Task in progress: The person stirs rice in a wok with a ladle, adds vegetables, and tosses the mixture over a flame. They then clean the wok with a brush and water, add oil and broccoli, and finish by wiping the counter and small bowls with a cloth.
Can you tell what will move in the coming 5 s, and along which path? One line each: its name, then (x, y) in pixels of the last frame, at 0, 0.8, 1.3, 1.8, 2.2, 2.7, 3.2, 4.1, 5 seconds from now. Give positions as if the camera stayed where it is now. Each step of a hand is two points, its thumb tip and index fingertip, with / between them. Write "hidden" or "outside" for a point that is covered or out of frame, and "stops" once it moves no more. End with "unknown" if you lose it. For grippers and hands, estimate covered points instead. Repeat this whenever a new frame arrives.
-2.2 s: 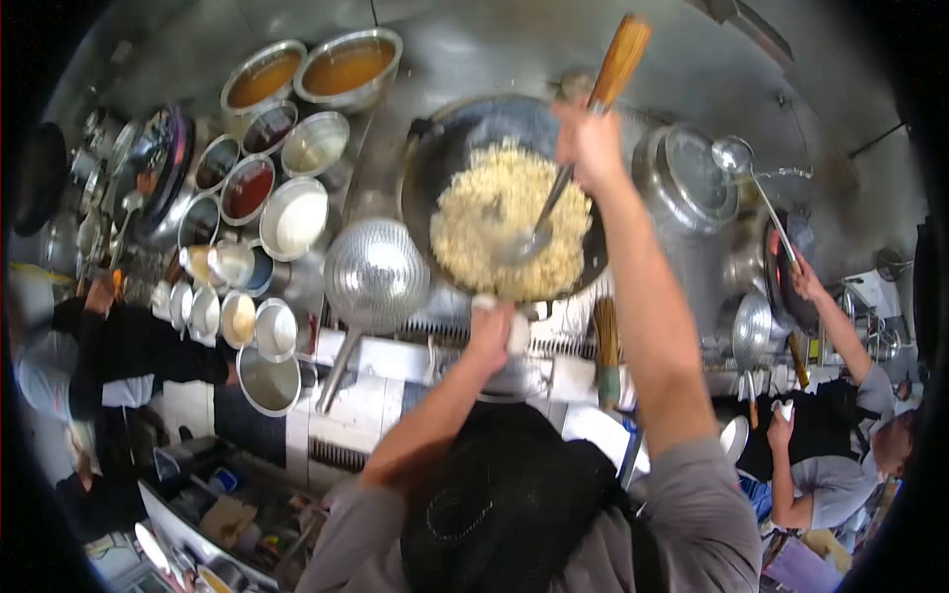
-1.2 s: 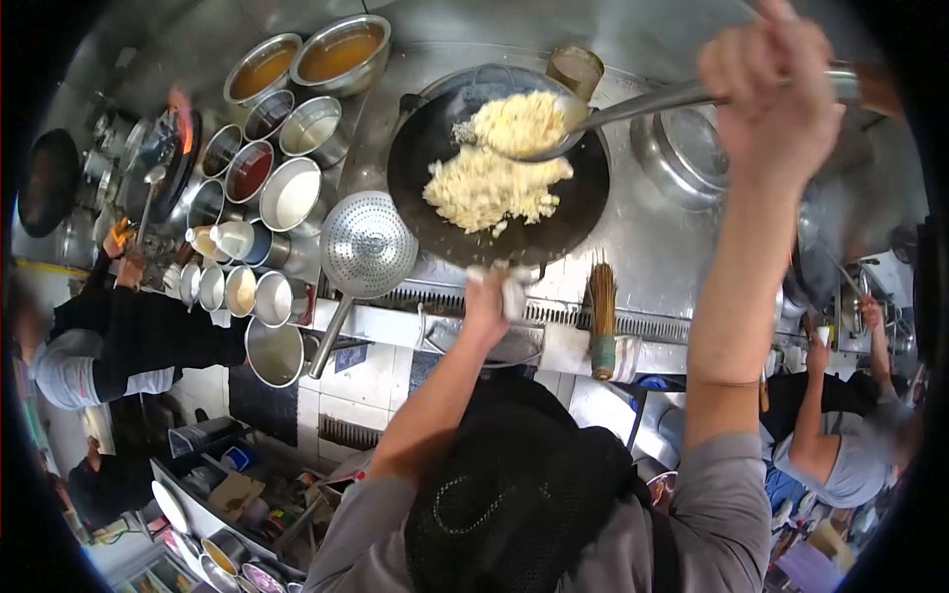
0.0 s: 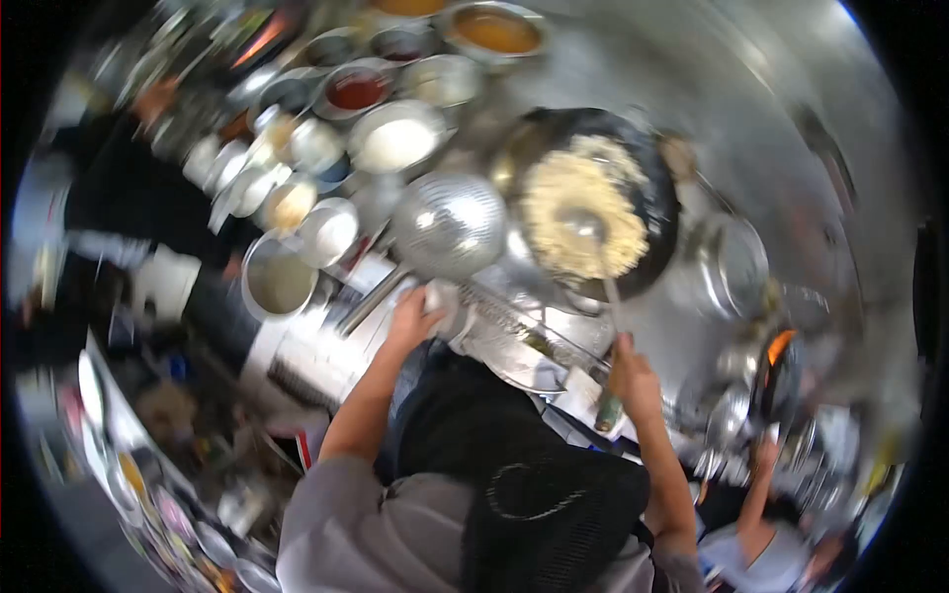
steel ladle with wooden handle: (611, 294) (633, 309) (619, 347) (619, 347) (638, 314) (664, 318) (674, 290) (631, 284) (647, 240)
small steel bowl: hidden outside outside outside (334, 530) (643, 210) (611, 202) outside hidden
left hand: (445, 309)/(434, 287) (462, 481)/(441, 480) (365, 547)/(358, 547) outside (349, 537)/(329, 529) (568, 209)/(577, 203) (558, 210)/(555, 201) outside (437, 312)/(407, 295)
right hand: (629, 366)/(631, 334) (627, 328)/(631, 297) (453, 446)/(432, 435) (394, 462)/(376, 447) (599, 346)/(619, 315) (666, 370)/(673, 349) (678, 351)/(687, 330) (619, 305)/(623, 288) (644, 275)/(648, 256)

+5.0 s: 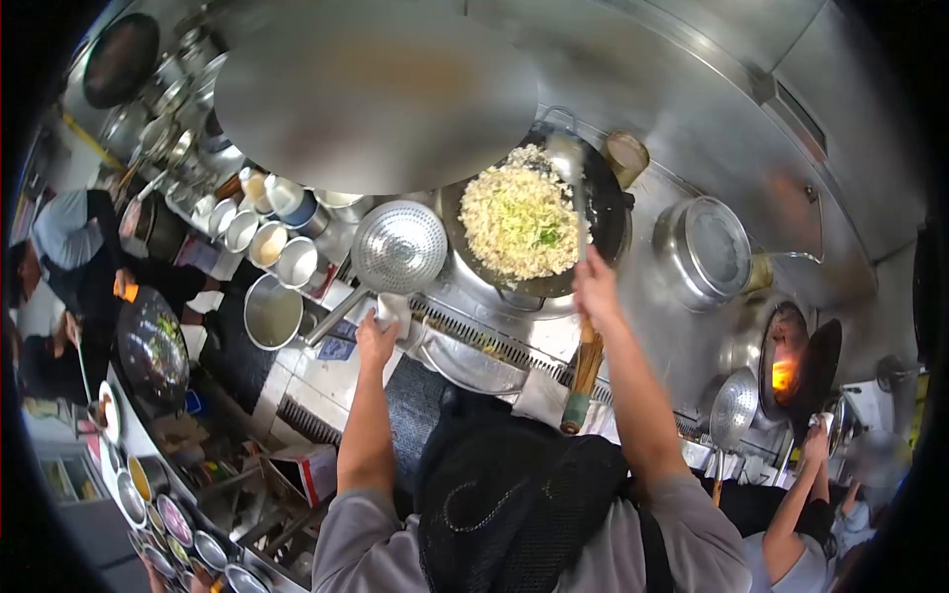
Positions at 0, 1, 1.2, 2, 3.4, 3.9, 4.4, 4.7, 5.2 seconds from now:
steel ladle with wooden handle: (581, 230) (612, 244) (615, 243) (587, 264) (654, 290) (632, 283) (556, 233) (549, 234) (599, 300)
white cloth: (391, 313) (512, 311) (515, 315) (513, 311) (516, 315) (516, 315) (516, 315) (513, 312) (512, 322)
left hand: (395, 319)/(371, 306) (516, 292)/(513, 293) (523, 302)/(523, 297) stops
right hand: (581, 265)/(588, 247) (637, 292)/(636, 265) (644, 298)/(642, 271) (617, 312)/(616, 284) (696, 336)/(688, 304) (665, 318)/(657, 286) (566, 275)/(575, 262) (563, 278)/(574, 252) (620, 362)/(628, 337)

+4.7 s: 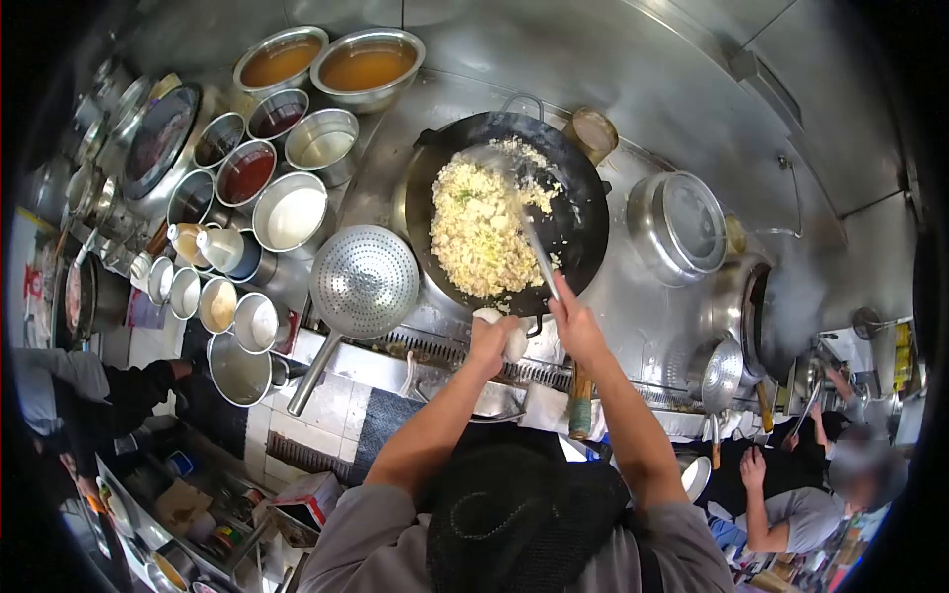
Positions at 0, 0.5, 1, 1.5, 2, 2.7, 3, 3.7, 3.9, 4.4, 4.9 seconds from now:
black wok: (507, 213) (511, 230) (507, 291) (516, 315) (520, 319) (523, 337) (509, 315) (524, 277) (514, 277) (508, 216) (506, 213)
steel ladle with wooden handle: (538, 249) (600, 315) (570, 345) (600, 417) (597, 402) (602, 433) (588, 398) (593, 352) (607, 366) (669, 207) (517, 295)
white cloth: (507, 335) (508, 346) (499, 426) (511, 410) (518, 400) (499, 442) (481, 446) (511, 387) (497, 407) (498, 336) (485, 324)
left hand: (517, 318)/(514, 309) (513, 317)/(514, 313) (503, 407)/(502, 390) (510, 402)/(516, 388) (517, 381)/(527, 383) (510, 413)/(512, 399) (494, 417)/(499, 404) (506, 366)/(511, 366) (503, 377)/(506, 365) (504, 315)/(505, 310) (506, 320)/(500, 316)
right hand: (560, 297)/(568, 266) (629, 375)/(634, 349) (598, 406)/(600, 376) (650, 468)/(643, 436) (634, 450)/(632, 415) (644, 465)/(635, 432) (619, 436)/(618, 403) (627, 401)/(623, 368) (639, 400)/(619, 385) (769, 122)/(738, 163) (510, 306)/(533, 323)

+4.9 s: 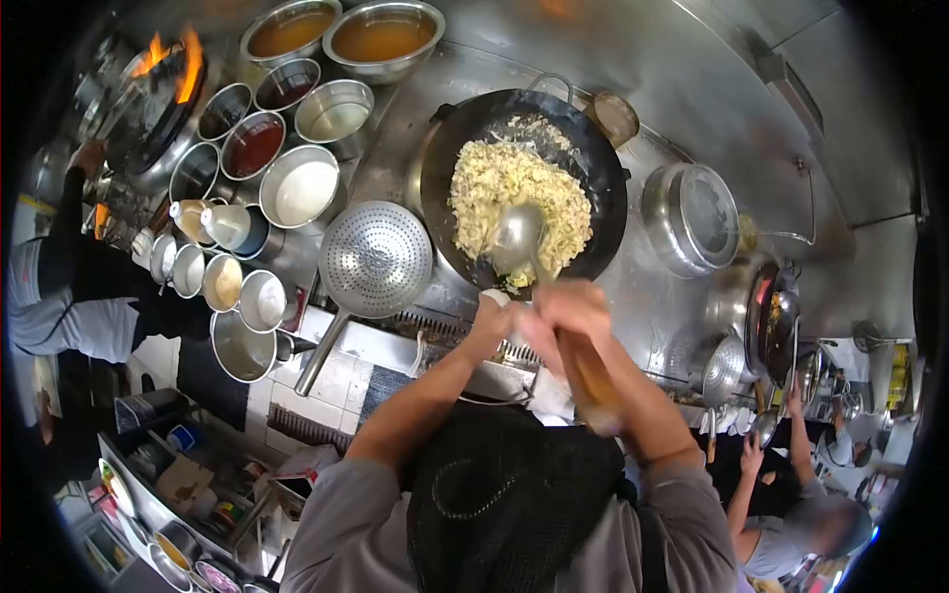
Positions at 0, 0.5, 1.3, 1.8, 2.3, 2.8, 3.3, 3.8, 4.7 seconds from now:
black wok: (523, 193) (525, 194) (515, 195) (524, 195) (525, 196) (524, 193) (521, 192) (530, 274) (539, 218)
steel ladle with wooden handle: (546, 289) (653, 246) (557, 132) (590, 265) (653, 259) (619, 171) (594, 143) (694, 317) (763, 306)
white cloth: (497, 304) (513, 324) (504, 320) (505, 320) (502, 326) (497, 325) (497, 321) (506, 397) (524, 330)
left hand: (519, 302)/(512, 297) (522, 302)/(521, 287) (512, 306)/(508, 302) (517, 308)/(514, 304) (511, 307)/(512, 296) (508, 304)/(509, 296) (510, 302)/(511, 305) (512, 362)/(517, 349) (534, 312)/(534, 297)
right hand: (539, 300)/(560, 318) (728, 222)/(716, 252) (541, 85)/(558, 103) (546, 275)/(560, 283) (700, 237)/(697, 260) (671, 125)/(672, 147) (570, 65)/(586, 77) (732, 237)/(743, 276) (829, 286)/(812, 297)

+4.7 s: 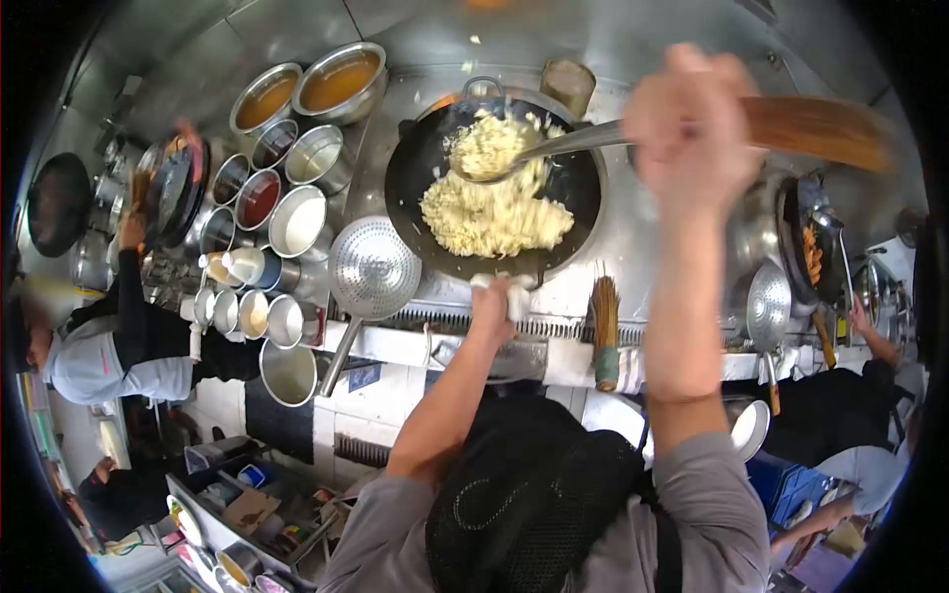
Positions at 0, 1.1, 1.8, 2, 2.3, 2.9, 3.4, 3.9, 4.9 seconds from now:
black wok: (494, 188) (486, 176) (480, 170) (485, 179) (485, 177) (488, 177) (483, 174) (483, 256) (480, 179)
steel ladle with wooden handle: (615, 133) (539, 133) (467, 234) (498, 217) (584, 191) (524, 91) (470, 52) (563, 242) (508, 145)
white cloth: (510, 298) (494, 302) (471, 283) (497, 295) (495, 298) (494, 303) (493, 297) (501, 361) (505, 296)
left hand: (514, 277)/(514, 264) (496, 283)/(501, 268) (494, 271)/(490, 258) (497, 277)/(493, 268) (496, 282)/(500, 268) (494, 285)/(499, 271) (497, 273)/(494, 264) (494, 328)/(504, 317) (503, 273)/(497, 257)
right hand: (688, 62)/(687, 94) (583, 91)/(589, 105) (456, 231)/(469, 230) (471, 200)/(496, 215) (614, 142)/(615, 166) (533, 13)/(545, 23) outside (587, 105)/(623, 151) (502, 102)/(523, 120)

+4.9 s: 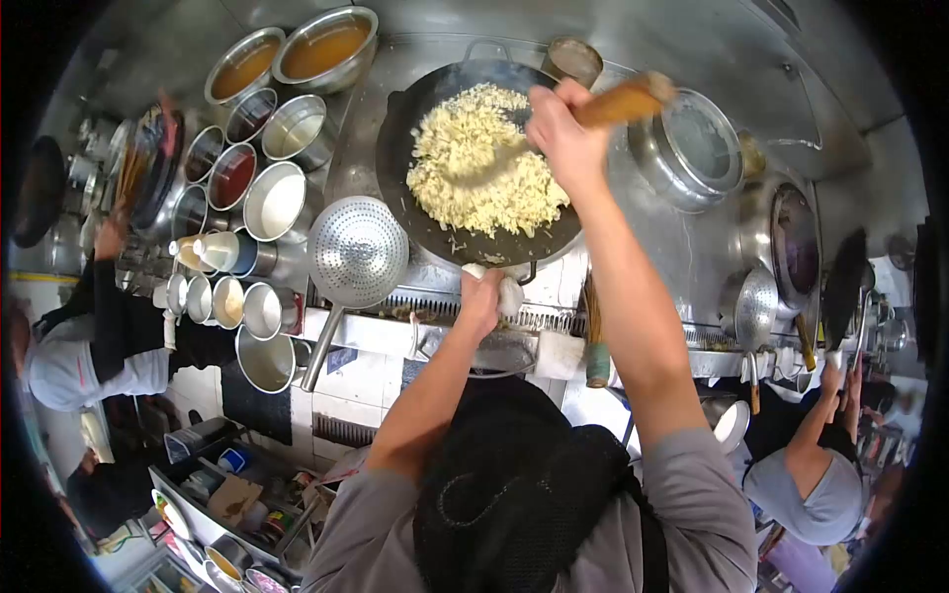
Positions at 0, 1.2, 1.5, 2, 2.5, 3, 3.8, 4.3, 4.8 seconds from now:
black wok: (482, 165) (484, 157) (482, 155) (486, 158) (484, 157) (479, 157) (503, 246) (491, 198) (480, 158)
steel ladle with wooden handle: (534, 142) (504, 66) (391, 133) (574, 177) (597, 143) (491, 89) (617, 282) (605, 197) (542, 141)
white cloth: (503, 292) (497, 293) (500, 292) (501, 292) (497, 293) (494, 290) (533, 344) (519, 343) (506, 285)
left hand: (502, 268)/(496, 250) (497, 268)/(492, 259) (499, 265)/(493, 252) (499, 272)/(490, 260) (494, 277)/(495, 260) (494, 266)/(493, 255) (519, 321)/(530, 316) (513, 324)/(514, 314) (504, 264)/(496, 245)
right hand: (532, 91)/(554, 116) (531, 4)/(538, 26) (371, 141)/(404, 139) (621, 148)/(627, 177) (666, 118)/(660, 134) (474, 20)/(484, 34) (616, 199)/(616, 230) (626, 125)/(634, 157) (560, 79)/(567, 99)

